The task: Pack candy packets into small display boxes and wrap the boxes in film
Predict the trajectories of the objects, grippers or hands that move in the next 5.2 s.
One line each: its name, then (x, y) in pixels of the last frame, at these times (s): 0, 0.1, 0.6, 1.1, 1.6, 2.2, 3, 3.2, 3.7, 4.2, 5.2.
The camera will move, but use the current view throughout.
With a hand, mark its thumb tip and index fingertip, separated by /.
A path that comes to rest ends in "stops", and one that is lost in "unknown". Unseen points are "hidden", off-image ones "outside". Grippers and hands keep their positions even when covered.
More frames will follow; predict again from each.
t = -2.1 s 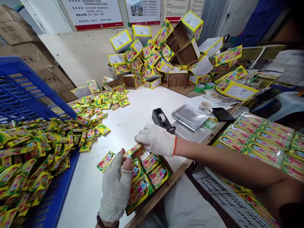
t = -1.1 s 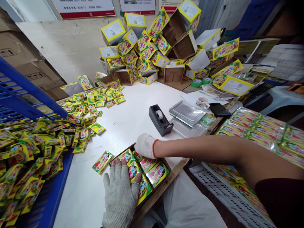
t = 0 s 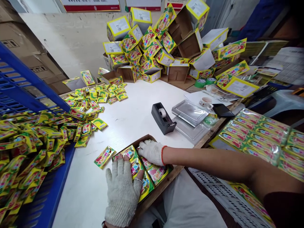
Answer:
yellow candy packet: (105, 157) (105, 157) (104, 159) (120, 149) (129, 143) (156, 162) (150, 161) (151, 162) hidden hidden hidden
left hand: (141, 171)/(130, 160) (128, 167)/(123, 156) (106, 161)/(98, 157) unknown
right hand: (144, 153)/(141, 151) (146, 154)/(142, 152) (149, 155)/(146, 151) (135, 146)/(132, 142) (136, 143)/(136, 134) (157, 157)/(155, 154) (158, 165)/(158, 165) unknown

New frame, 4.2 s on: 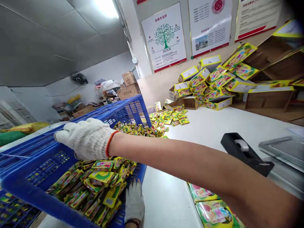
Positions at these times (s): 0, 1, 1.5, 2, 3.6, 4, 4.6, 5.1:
blue plastic crate: (81, 161) (130, 132) (152, 125) (172, 119) stops
yellow candy packet: hidden hidden hidden hidden hidden (203, 164) (217, 170) (215, 174)
right hand: (70, 144)/(58, 139) (129, 130)/(132, 125) unknown

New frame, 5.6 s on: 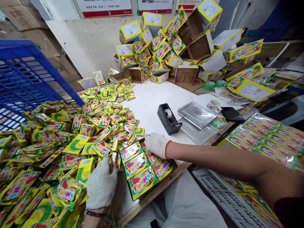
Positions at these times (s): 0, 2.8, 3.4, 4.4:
yellow candy packet: hidden (136, 165) (137, 163) (151, 143)
left hand: (114, 166)/(111, 160) (135, 169)/(135, 161) (136, 167)/(135, 161) (140, 170)/(143, 170)
right hand: (150, 147)/(149, 146) (162, 163)/(160, 164) (165, 165)/(161, 163) (148, 146)/(144, 144)

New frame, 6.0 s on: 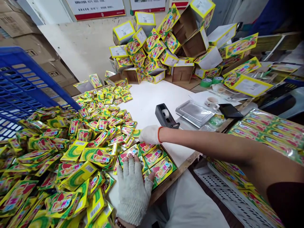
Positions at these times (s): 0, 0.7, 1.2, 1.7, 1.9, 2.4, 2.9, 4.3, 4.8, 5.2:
candy display box: (148, 163) (148, 163) (148, 163) (148, 163) (148, 163) (148, 163) (148, 163) (145, 168) stops
yellow candy packet: hidden (111, 149) (119, 148) (129, 147) (128, 146) (129, 147) (129, 147) hidden hidden hidden
left hand: (149, 172)/(138, 158) (106, 148)/(105, 143) unknown

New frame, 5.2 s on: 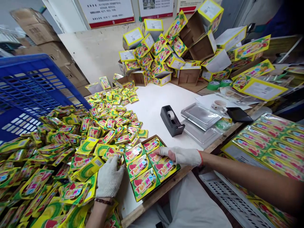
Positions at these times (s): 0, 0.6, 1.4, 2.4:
yellow candy packet: (113, 155) (135, 152) (153, 156) hidden
yellow candy packet: hidden hidden (116, 161) (146, 145)
left hand: (121, 163)/(120, 159) (136, 162)/(142, 152) (113, 160)/(110, 157) (142, 142)/(144, 139)
right hand: (163, 159)/(155, 157) (138, 148)/(137, 148) (155, 154)/(155, 153) (148, 141)/(146, 141)

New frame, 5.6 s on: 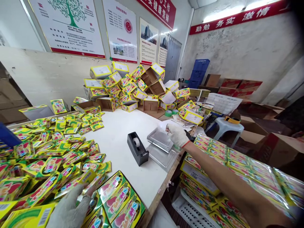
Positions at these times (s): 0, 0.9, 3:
clear plastic cover: (164, 132) (111, 221) outside
left hand: (91, 185)/(89, 186) (66, 212)/(64, 227) (131, 189)/(126, 176)
right hand: (166, 131)/(167, 131) (116, 174)/(116, 176) (150, 164)/(153, 168)

